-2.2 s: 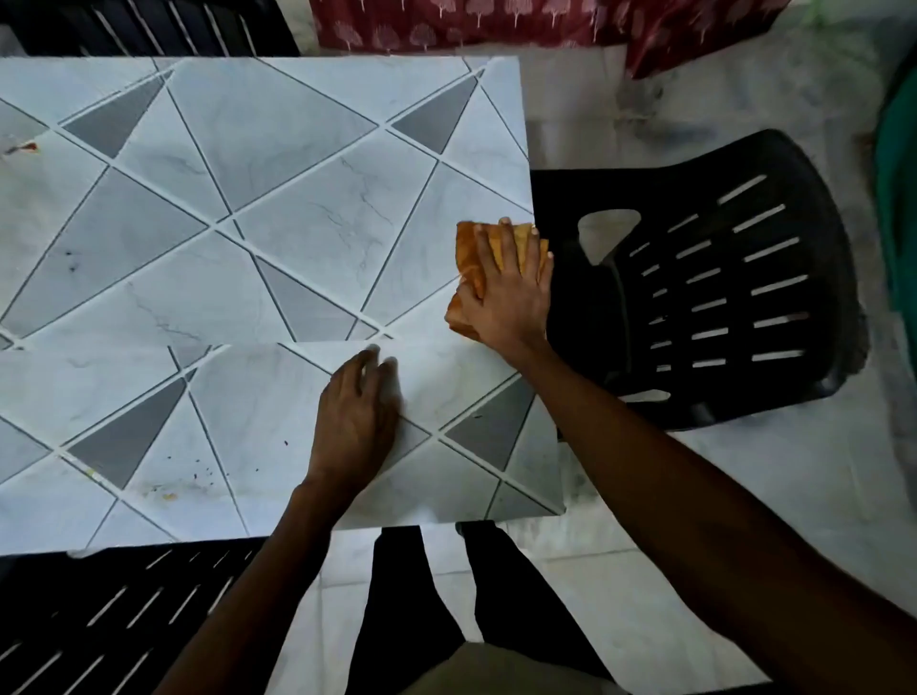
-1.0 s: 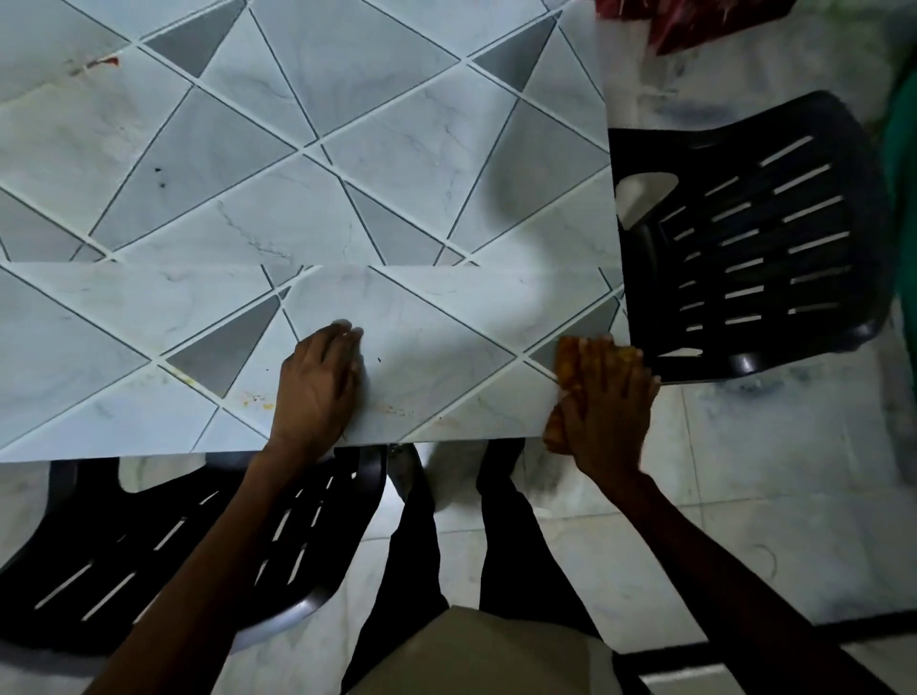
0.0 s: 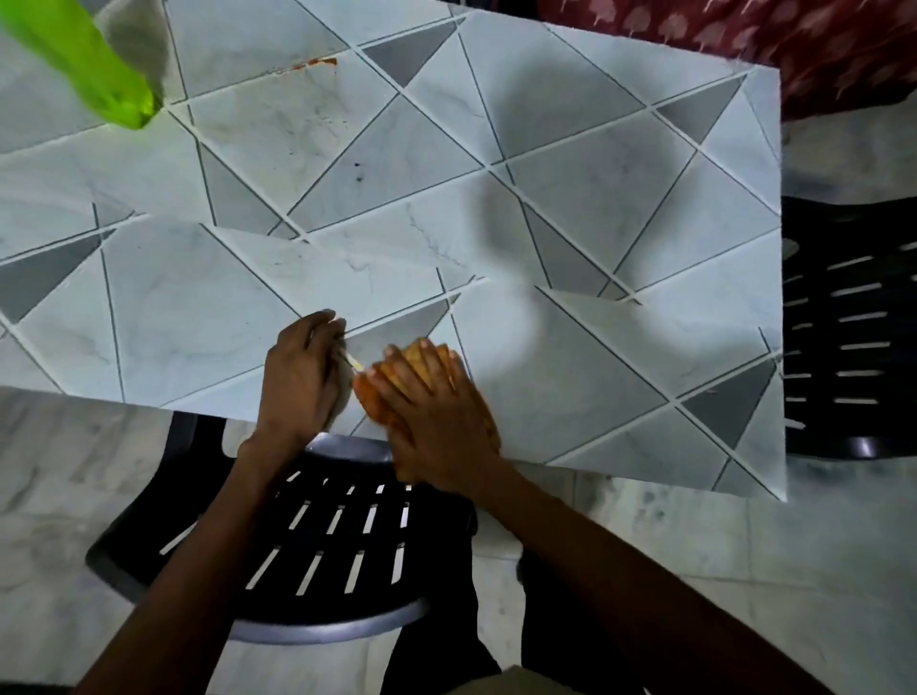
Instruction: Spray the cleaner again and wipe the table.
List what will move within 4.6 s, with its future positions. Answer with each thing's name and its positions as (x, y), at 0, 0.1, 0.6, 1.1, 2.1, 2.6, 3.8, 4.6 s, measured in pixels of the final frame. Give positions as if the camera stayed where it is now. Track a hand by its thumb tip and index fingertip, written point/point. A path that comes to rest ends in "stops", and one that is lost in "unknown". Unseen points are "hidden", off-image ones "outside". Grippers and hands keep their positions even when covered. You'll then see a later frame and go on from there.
orange cleaning cloth: (418, 394) (439, 410) (397, 274) (518, 348) (622, 422) (765, 460) (672, 337) (627, 401)
left hand: (335, 356)/(340, 327) (323, 354)/(327, 327) (283, 371)/(289, 319) (268, 364)/(272, 333) (493, 348)/(501, 323) (569, 359)/(560, 325) (541, 376)/(527, 342) (489, 387)/(493, 349)
right hand: (399, 428)/(378, 369) (434, 446)/(405, 397) (374, 303)/(365, 253) (504, 346)/(497, 304) (595, 427)/(612, 376) (757, 442)/(792, 425) (636, 347)/(658, 291) (601, 408)/(592, 357)

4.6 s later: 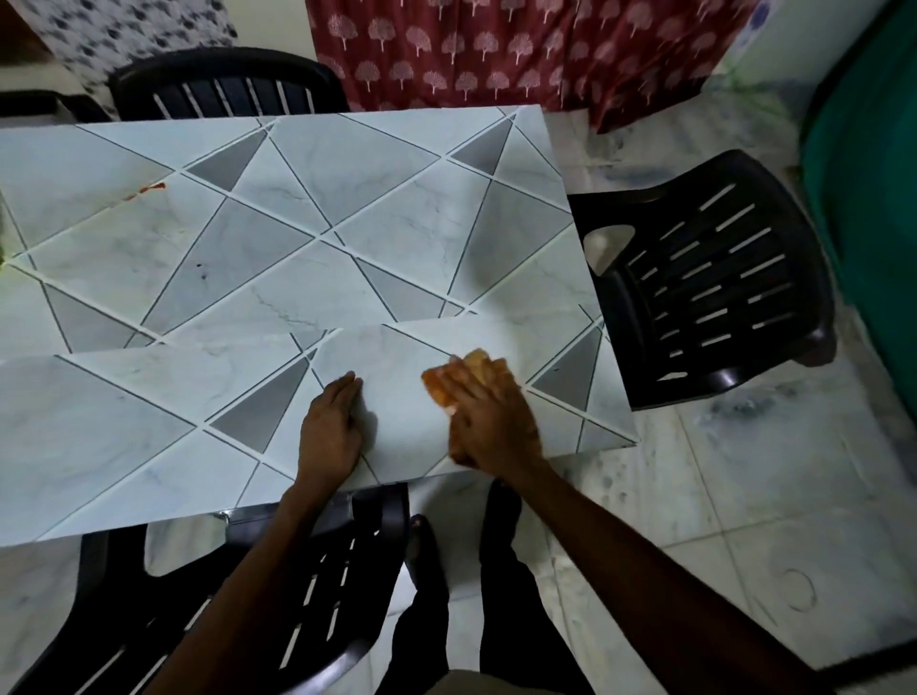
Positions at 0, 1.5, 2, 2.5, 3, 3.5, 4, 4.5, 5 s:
orange cleaning cloth: (479, 400) (610, 418) (527, 423) (622, 423) (565, 391) (592, 378) (579, 429) (637, 424) (572, 328)
left hand: (354, 424)/(358, 390) (439, 370)/(427, 359) (444, 375)/(429, 361) (428, 380)/(425, 364) (419, 372)/(422, 362) (412, 376)/(420, 362) (414, 361)/(420, 359) (416, 365)/(422, 355) (433, 372)/(425, 359)
right hand: (458, 412)/(439, 371) (593, 451)/(594, 405) (499, 460)/(477, 416) (655, 435)/(604, 412) (531, 401)/(525, 364) (573, 390)/(582, 352) (604, 441)/(569, 426) (697, 453)/(642, 411) (566, 357)/(563, 318)

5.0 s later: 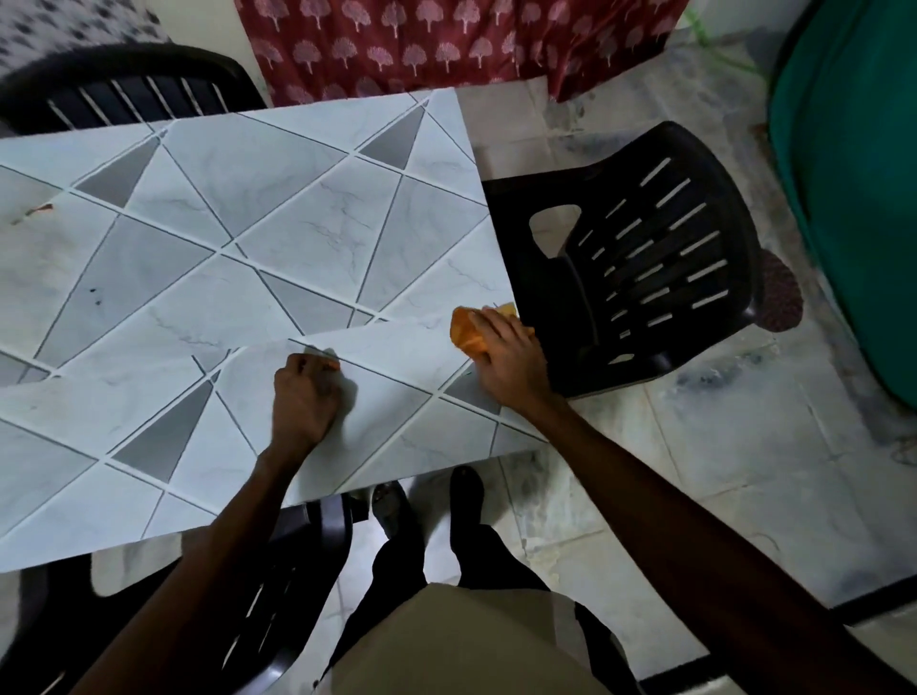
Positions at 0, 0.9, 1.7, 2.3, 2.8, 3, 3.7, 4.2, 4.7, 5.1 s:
orange cleaning cloth: (483, 330) (469, 332) (316, 283) (306, 376) (246, 438) (171, 432) (16, 513) (139, 328) (52, 423) (62, 350)
left hand: (337, 388)/(333, 372) (292, 424)/(282, 382) (170, 434)/(165, 406) (105, 493)/(102, 472) (30, 539)/(41, 506) (1, 573)/outside outside outside outside outside
right hand: (477, 360)/(475, 319) (451, 341)/(463, 310) (292, 306)/(315, 272) (290, 401)/(294, 355) (225, 464)/(228, 425) (156, 460)/(173, 424) (3, 541)/(23, 495) (108, 316)/(154, 309) (48, 447)/(51, 407) (53, 387)/(50, 338)

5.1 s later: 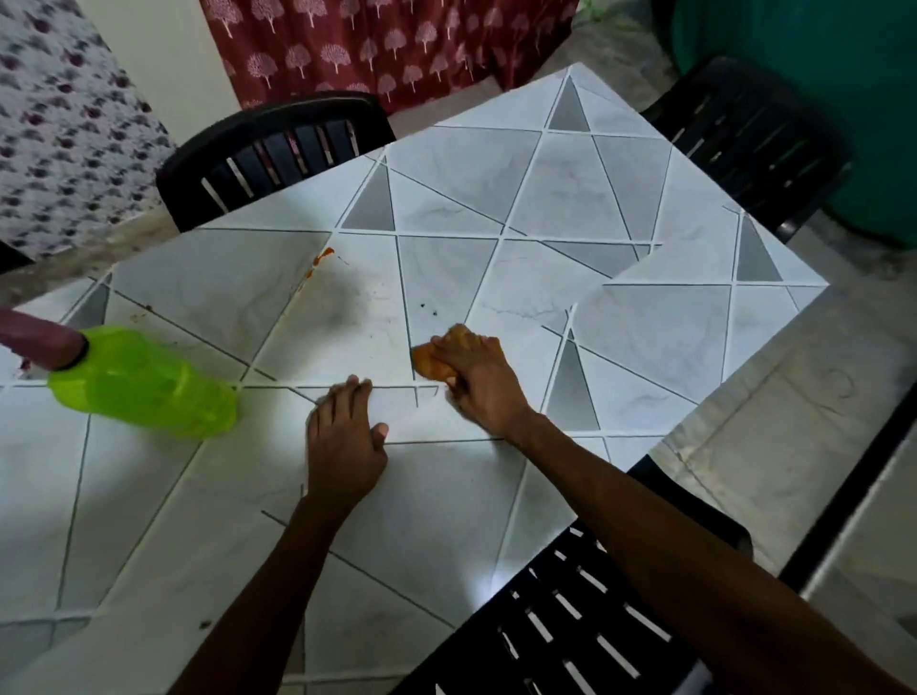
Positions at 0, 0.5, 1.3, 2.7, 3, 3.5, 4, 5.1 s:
orange cleaning cloth: (453, 357) (599, 431) (547, 530) (655, 394) (652, 399) (637, 398) (635, 406) (629, 362)
left hand: (379, 430)/(363, 389) (382, 456)/(360, 405) (462, 460)/(476, 468) (605, 349)/(599, 323) (608, 370)/(621, 337) (591, 355)/(615, 344) (598, 333)/(613, 329) (606, 352)/(589, 322)
right hand: (457, 395)/(435, 352) (594, 451)/(589, 449) (553, 492)/(527, 486) (727, 360)/(672, 371) (716, 366)/(673, 371) (675, 397)/(661, 381) (674, 416)/(658, 373) (669, 378)/(680, 334)

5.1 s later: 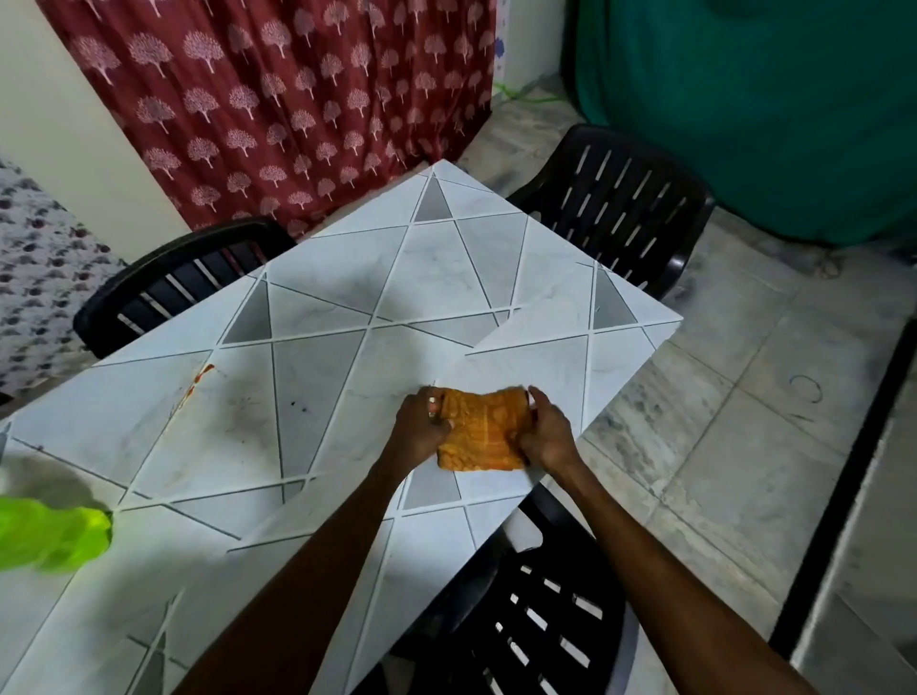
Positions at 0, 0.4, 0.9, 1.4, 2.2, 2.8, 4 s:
green spray bottle with pink nozzle: outside outside outside outside (186, 478) (218, 508) outside
left hand: (451, 423)/(438, 396) (374, 468)/(372, 459) (74, 622)/(73, 612) (32, 654)/(24, 597) (75, 552)/(63, 501) (68, 567)/(56, 511) outside
right hand: (515, 439)/(527, 393) (466, 452)/(462, 444) (88, 570)/(105, 536) outside (123, 378)/(140, 345) (143, 414)/(149, 390) outside

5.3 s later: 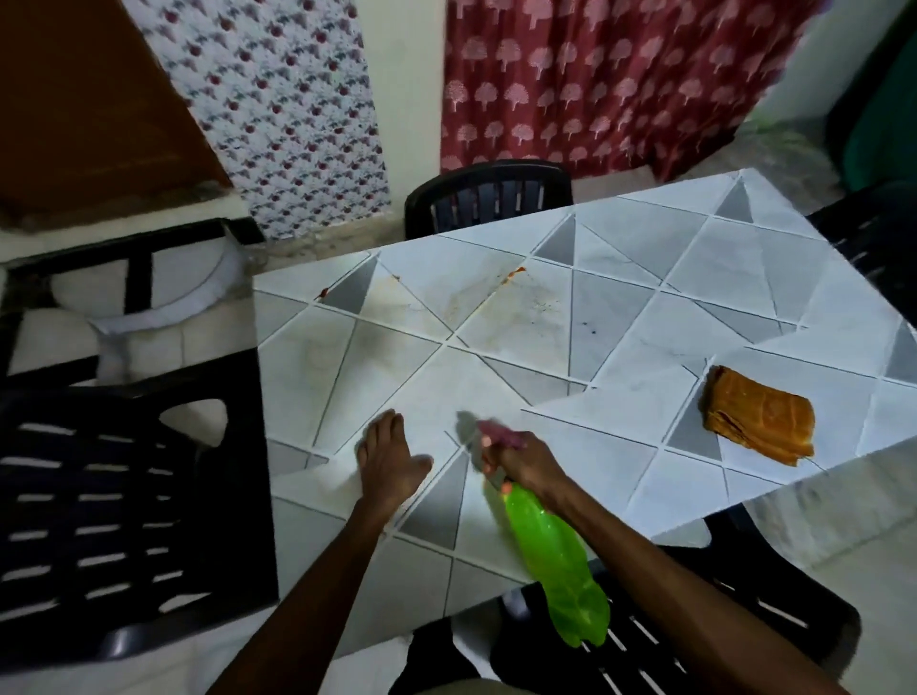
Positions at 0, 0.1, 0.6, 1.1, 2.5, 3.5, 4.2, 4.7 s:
green spray bottle with pink nozzle: (549, 549) (522, 564) (407, 593) (477, 562) (567, 691) outside outside (631, 681)
left hand: (430, 460)/(399, 416) (398, 478)/(365, 438) (341, 519)/(290, 480) (373, 501)/(335, 456) (412, 623)/(353, 571) (407, 631)/(360, 549) (539, 574)/(502, 495) (497, 562)/(440, 492)
right hand: (486, 442)/(473, 440) (453, 466)/(444, 472) (337, 489)/(320, 489) (439, 453)/(435, 458) (502, 548)/(492, 537) (513, 628)/(513, 599) (662, 585)/(653, 577) (534, 533)/(534, 534)

